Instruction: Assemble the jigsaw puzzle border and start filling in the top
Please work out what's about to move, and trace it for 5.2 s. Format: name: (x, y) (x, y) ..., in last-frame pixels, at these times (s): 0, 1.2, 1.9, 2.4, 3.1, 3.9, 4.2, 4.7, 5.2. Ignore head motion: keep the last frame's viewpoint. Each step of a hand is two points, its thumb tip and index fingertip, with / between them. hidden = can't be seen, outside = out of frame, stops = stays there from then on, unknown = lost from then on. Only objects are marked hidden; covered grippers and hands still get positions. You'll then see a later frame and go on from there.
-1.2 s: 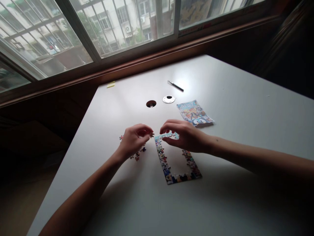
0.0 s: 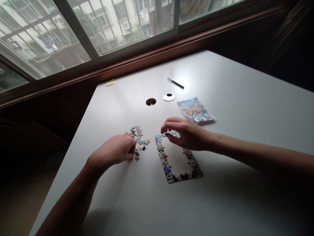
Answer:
left hand: (132, 155)/(130, 155) (166, 141)/(162, 137) (161, 141)/(159, 137) (132, 145)/(132, 149) (126, 138)/(126, 139) (126, 140)/(127, 138) (125, 139)/(127, 139) (125, 140)/(126, 140) (124, 140)/(125, 140)
right hand: (168, 135)/(163, 135) (165, 144)/(166, 139) (165, 138)/(166, 137) stops

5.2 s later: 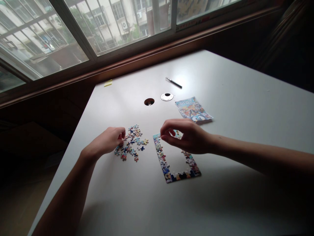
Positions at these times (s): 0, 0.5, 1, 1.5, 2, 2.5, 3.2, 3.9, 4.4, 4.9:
small multicolored jigsaw piece: (123, 139) (158, 141) (159, 141) (120, 138) hidden hidden hidden hidden hidden hidden
light blue jigsaw piece: hidden hidden hidden (136, 127) (136, 127) (135, 128) (160, 136) (161, 138) (161, 137) (162, 140)
left hand: (122, 141)/(123, 141) (160, 142)/(161, 139) (158, 143)/(156, 139) (122, 138)/(120, 139) (131, 128)/(132, 128) (137, 128)/(137, 127) (160, 136)/(156, 136) (157, 145)/(161, 147) stops
right hand: (163, 138)/(164, 139) (163, 149)/(161, 142) (162, 144)/(163, 140) (164, 141)/(164, 141) (166, 141)/(164, 141) (167, 132)/(164, 132) (162, 140)/(161, 136) (165, 136)/(163, 138) (163, 136)/(162, 138) (166, 138)/(165, 139)

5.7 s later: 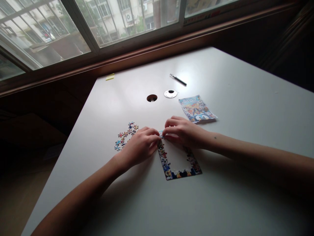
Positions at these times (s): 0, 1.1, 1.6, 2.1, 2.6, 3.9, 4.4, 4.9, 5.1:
left hand: (159, 143)/(163, 143) (158, 143)/(162, 143) (158, 143)/(162, 142) (159, 147)/(157, 140) (159, 146)/(158, 141) (136, 140)/(138, 138) (146, 151)/(150, 144) (120, 132)/(124, 132) (119, 131)/(124, 131)
right hand: (167, 136)/(164, 138) (170, 130)/(167, 131) (172, 126)/(168, 128) (180, 131)/(180, 133) (180, 131)/(181, 133) (173, 124)/(171, 125) (172, 121)/(170, 121) stops

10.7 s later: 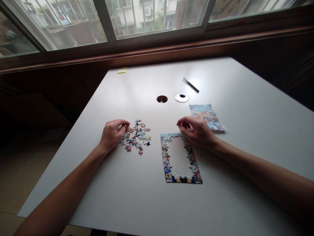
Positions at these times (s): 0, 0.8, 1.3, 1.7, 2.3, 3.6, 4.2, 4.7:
blue patterned jigsaw piece: hidden hidden hidden hidden (129, 133) (173, 139) stops
left hand: (125, 126)/(130, 126) (121, 142)/(125, 142) (120, 143)/(123, 142) (125, 136)/(126, 136) (129, 135)/(130, 135) (165, 141)/(171, 143) (165, 143)/(170, 145) (164, 144)/(170, 145)
right hand: (181, 126)/(179, 127) (181, 127)/(178, 127) (181, 126)/(178, 127) (181, 127)/(178, 127) (181, 127)/(178, 127) (181, 136)/(183, 138) (180, 138)/(182, 141) (180, 138)/(182, 141)

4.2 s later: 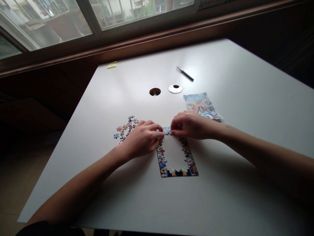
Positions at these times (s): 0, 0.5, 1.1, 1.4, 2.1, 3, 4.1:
left hand: (159, 138)/(164, 139) (158, 138)/(165, 139) (157, 138)/(167, 136) (158, 137)/(167, 135) (163, 137)/(170, 135) (162, 152)/(160, 131) (129, 143)/(135, 142)
right hand: (174, 131)/(177, 134) (174, 131)/(176, 134) (176, 131)/(180, 136) (178, 132)/(175, 137) (180, 132)/(174, 138) (181, 135)/(180, 129) (171, 123)/(173, 124)

